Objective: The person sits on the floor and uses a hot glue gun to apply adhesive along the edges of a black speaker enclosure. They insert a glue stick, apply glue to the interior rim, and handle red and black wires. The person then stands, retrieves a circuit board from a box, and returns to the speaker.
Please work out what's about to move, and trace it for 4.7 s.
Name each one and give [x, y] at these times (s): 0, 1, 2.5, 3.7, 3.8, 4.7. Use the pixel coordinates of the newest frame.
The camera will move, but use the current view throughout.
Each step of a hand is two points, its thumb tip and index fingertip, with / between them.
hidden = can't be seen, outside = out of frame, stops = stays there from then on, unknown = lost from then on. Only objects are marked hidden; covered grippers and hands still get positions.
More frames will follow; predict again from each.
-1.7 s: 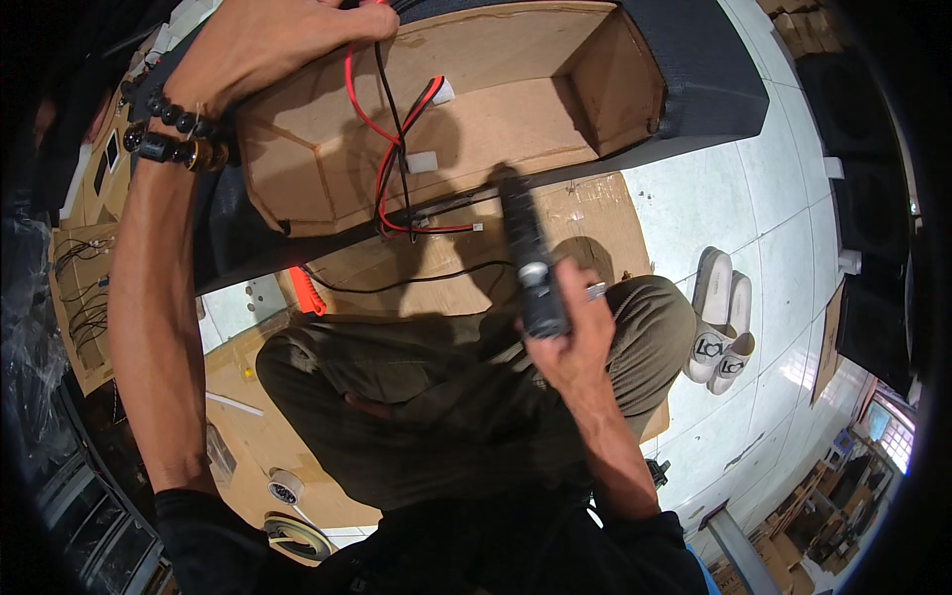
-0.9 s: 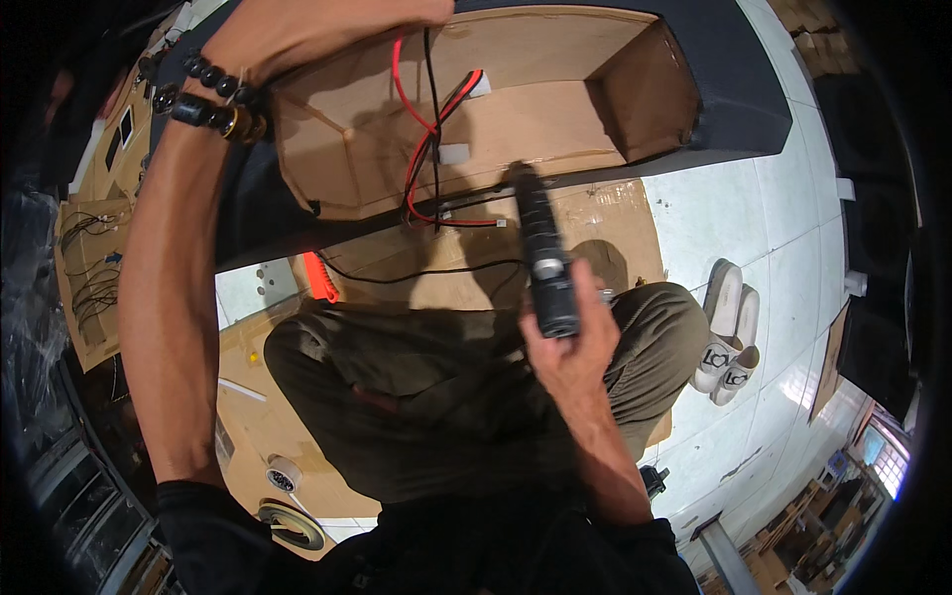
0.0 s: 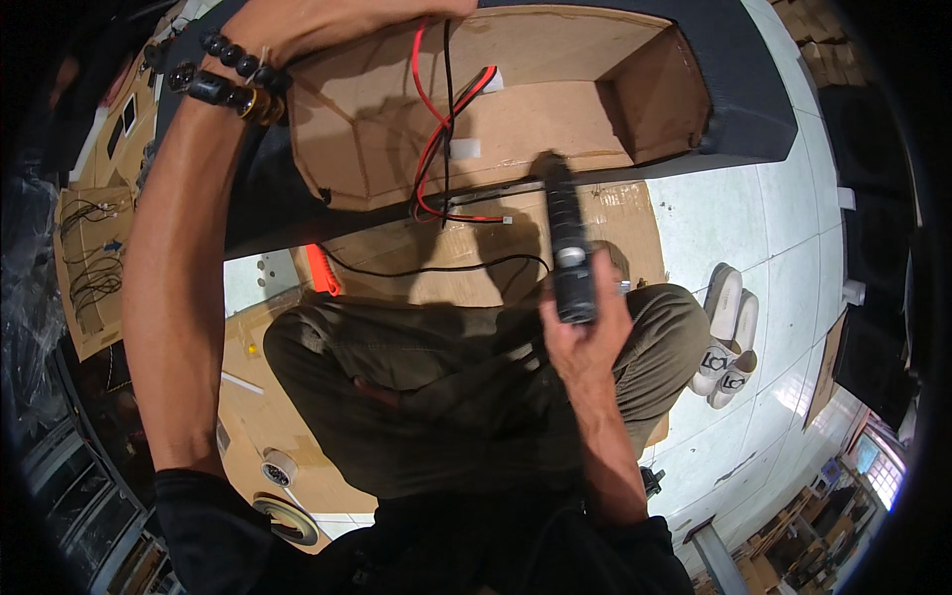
black hot glue gun: [567, 241] [568, 246] [498, 265] [588, 240] [641, 249] [665, 288]
red and black wires with yellow connector: [418, 59] [410, 61] [390, 72] [439, 18] [480, 33] [480, 33]
red and black wires with white connectors: [424, 164] [424, 164] [424, 164] [424, 164] [424, 164] [471, 169]
left hand: outside/[428, 3] outside/[429, 4] [480, 2]/[433, 6] [469, 18]/[428, 7] [484, 66]/[441, 44] [501, 210]/[483, 208]
right hand: [549, 292]/[589, 249] [534, 297]/[584, 256] [488, 318]/[533, 260] [554, 289]/[600, 251] [597, 295]/[639, 258] [619, 360]/[653, 306]

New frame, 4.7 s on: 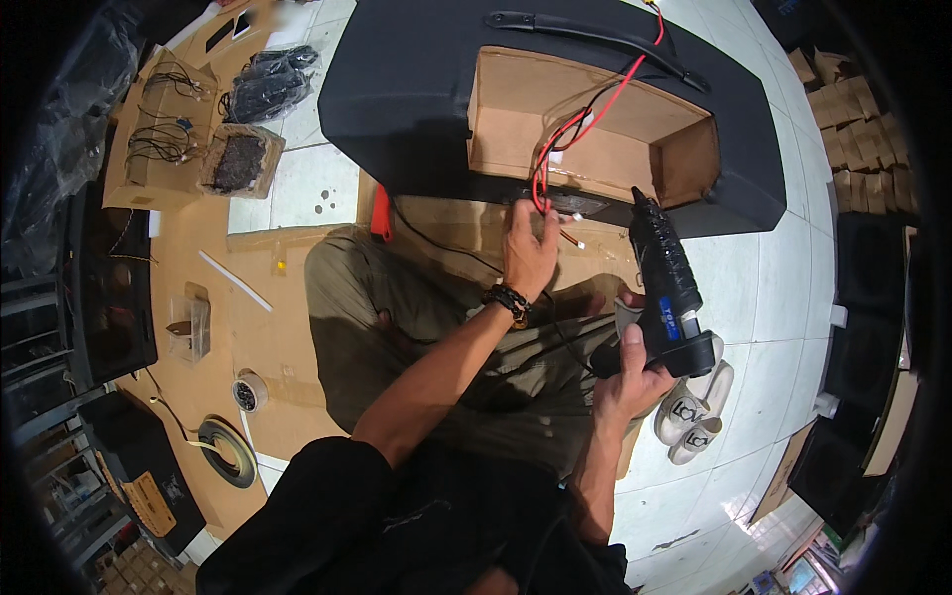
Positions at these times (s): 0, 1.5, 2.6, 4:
black hot glue gun: [666, 280] [495, 239] [517, 229] [502, 235]
red and black wires with white connectors: [538, 178] [580, 197] [573, 183] [581, 193]
left hand: [553, 214]/[539, 209] [595, 283]/[610, 263] [577, 266]/[603, 246] [601, 268]/[610, 260]
right hand: [625, 323]/[654, 296] [505, 297]/[509, 238] [507, 268]/[539, 224] [502, 275]/[533, 233]

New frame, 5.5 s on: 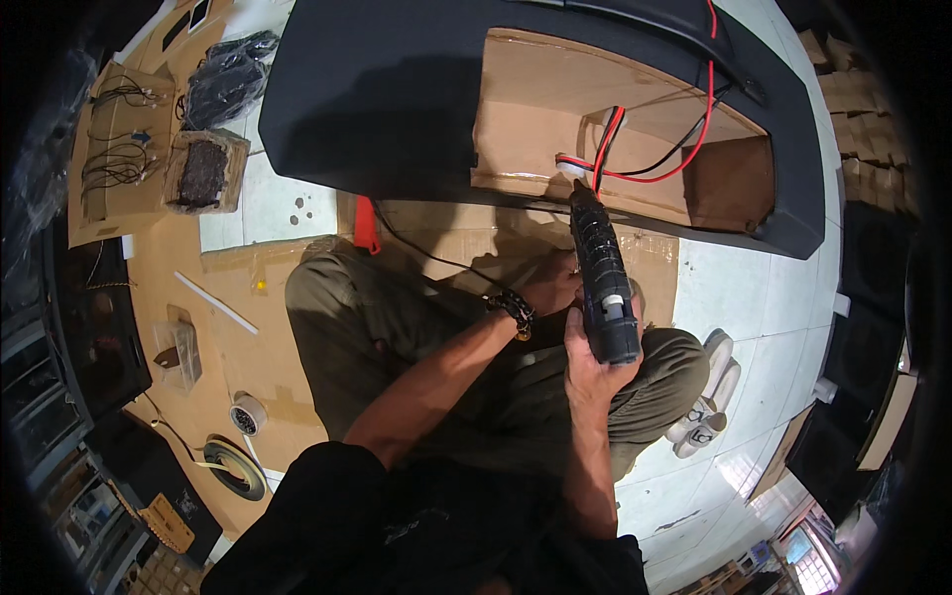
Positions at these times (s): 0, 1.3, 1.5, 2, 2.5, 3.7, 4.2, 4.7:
black hot glue gun: [602, 275] [533, 156] [578, 173] [537, 172] [520, 169] [539, 176] [587, 174] [547, 169]
red and black wires with white connectors: [598, 171] [594, 177] [605, 144] [591, 178] [590, 179] [595, 176] [613, 147] [608, 179]
left hand: [596, 278]/[603, 266] [580, 275]/[586, 260] [582, 273]/[588, 258] [575, 270]/[580, 256] [571, 266]/[576, 252] [576, 266]/[581, 253] [580, 268]/[585, 255] [583, 270]/[588, 258]
right hand: [564, 312]/[602, 281] [522, 204]/[560, 162] [547, 212]/[587, 172] [524, 214]/[562, 170] [517, 217]/[555, 170] [533, 224]/[572, 175] [561, 218]/[609, 170] [545, 221]/[593, 169]

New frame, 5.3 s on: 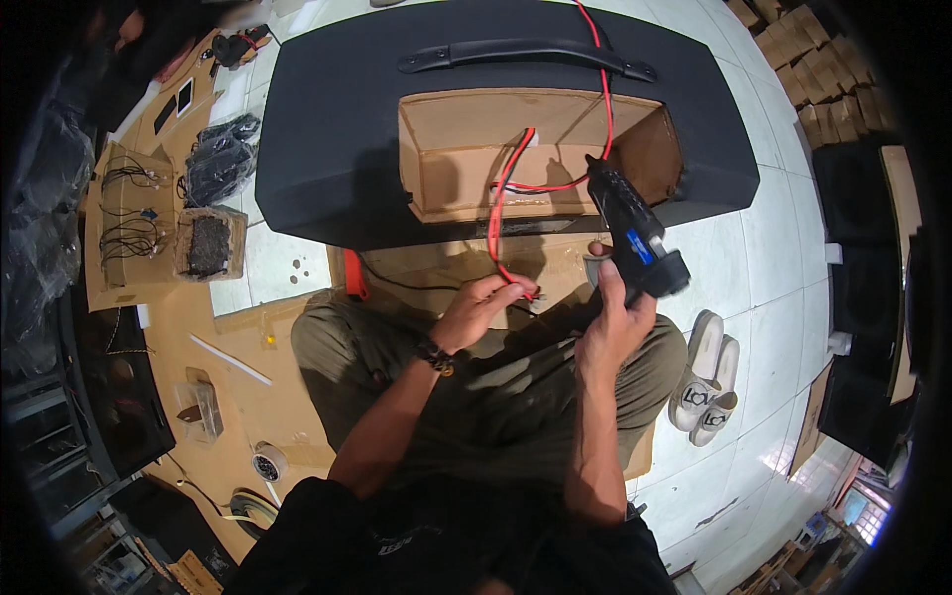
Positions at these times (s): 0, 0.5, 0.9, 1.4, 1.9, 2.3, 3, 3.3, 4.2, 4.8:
black hot glue gun: [632, 231] [628, 241] [575, 194] [573, 193] [599, 194] [609, 195] [619, 194] [618, 195] [600, 190] [609, 191]
red and black wires with white connectors: [495, 211] [442, 205] [430, 205] [434, 201] [441, 200] [442, 198] [445, 198] [450, 196] [457, 191] [460, 192]
left hand: [515, 287]/[529, 288] [439, 265]/[461, 270] [412, 261]/[434, 267] [414, 258]/[437, 264] [418, 257]/[441, 263] [420, 257]/[443, 262] [424, 262]/[445, 266] [427, 262]/[447, 266] [435, 262]/[455, 269] [435, 263]/[454, 270]
right hand: [603, 260]/[616, 242] [602, 268]/[606, 252] [555, 218]/[566, 207] [560, 211]/[563, 215] [575, 211]/[573, 213] [584, 211]/[587, 209] [591, 210]/[598, 209] [589, 215]/[600, 211] [577, 222]/[619, 191] [578, 223]/[621, 189]

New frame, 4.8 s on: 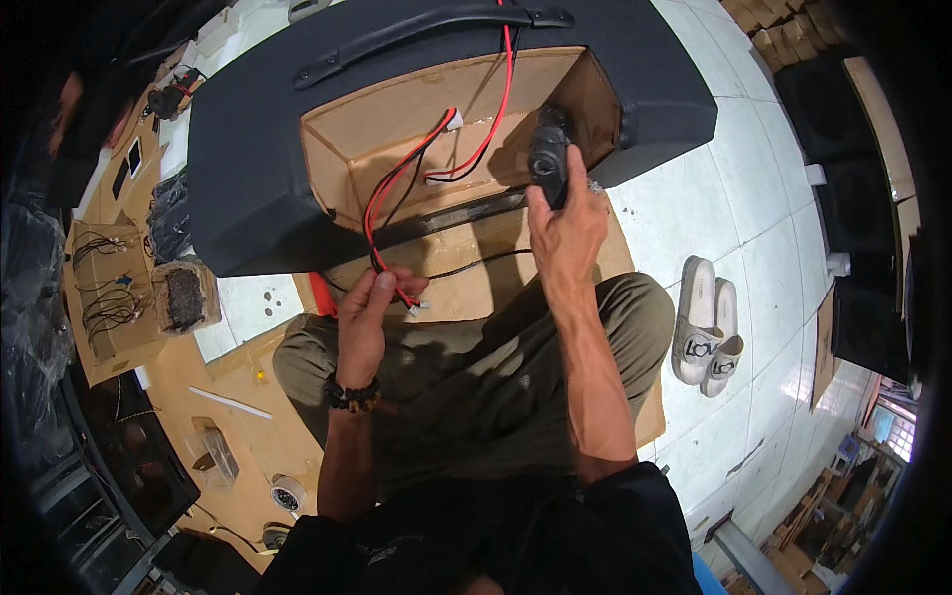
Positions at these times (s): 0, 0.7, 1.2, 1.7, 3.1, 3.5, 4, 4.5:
black hot glue gun: [549, 153] [499, 171] [595, 186] [639, 272] [505, 259] [490, 255] [568, 163] [558, 129]
long white glue stick: [231, 405] [231, 405] [231, 405] [231, 405] outside [429, 559] [503, 387] [490, 335]
red and black wires with white connectors: [373, 198] [377, 196] [413, 203] [424, 190] stops
left hand: [383, 272]/[406, 273] [388, 270]/[410, 266] [410, 286]/[404, 262] [250, 373]/[253, 375] [477, 448]/[466, 477] [472, 403]/[490, 401] [444, 354]/[424, 315] [387, 374]/[377, 353]
right hand: [523, 195]/[562, 148] [506, 211]/[536, 157] [575, 229]/[602, 206] [606, 322]/[608, 277] [502, 331]/[551, 258] [486, 324]/[526, 256] [556, 227]/[588, 172] [550, 191]/[573, 135]

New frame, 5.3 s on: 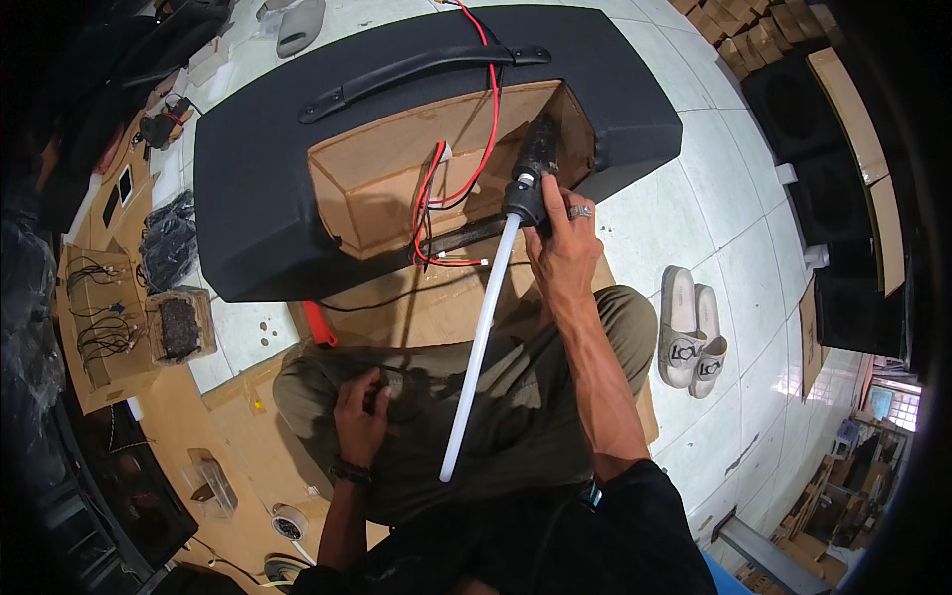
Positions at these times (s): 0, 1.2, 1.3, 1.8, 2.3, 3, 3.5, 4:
black hot glue gun: [533, 171] [531, 169] [529, 173] [524, 176] [518, 178] [515, 263] [512, 235] [321, 345]
long white glue stick: [479, 348] [477, 350] [478, 349] [474, 349] [462, 341] [480, 451] [446, 463] [349, 565]
left hand: [385, 391]/[375, 374] [382, 390]/[374, 373] [383, 389]/[375, 372] [383, 388]/[375, 370] [383, 389]/[376, 372] [389, 390]/[382, 374] [459, 442]/[490, 445] [347, 515]/[406, 506]
right hand: [531, 224]/[545, 169] [520, 221]/[542, 167] [519, 222]/[540, 168] [518, 221]/[539, 168] [520, 220]/[537, 168] [516, 322]/[529, 267] [519, 300]/[515, 256] [393, 392]/[322, 389]

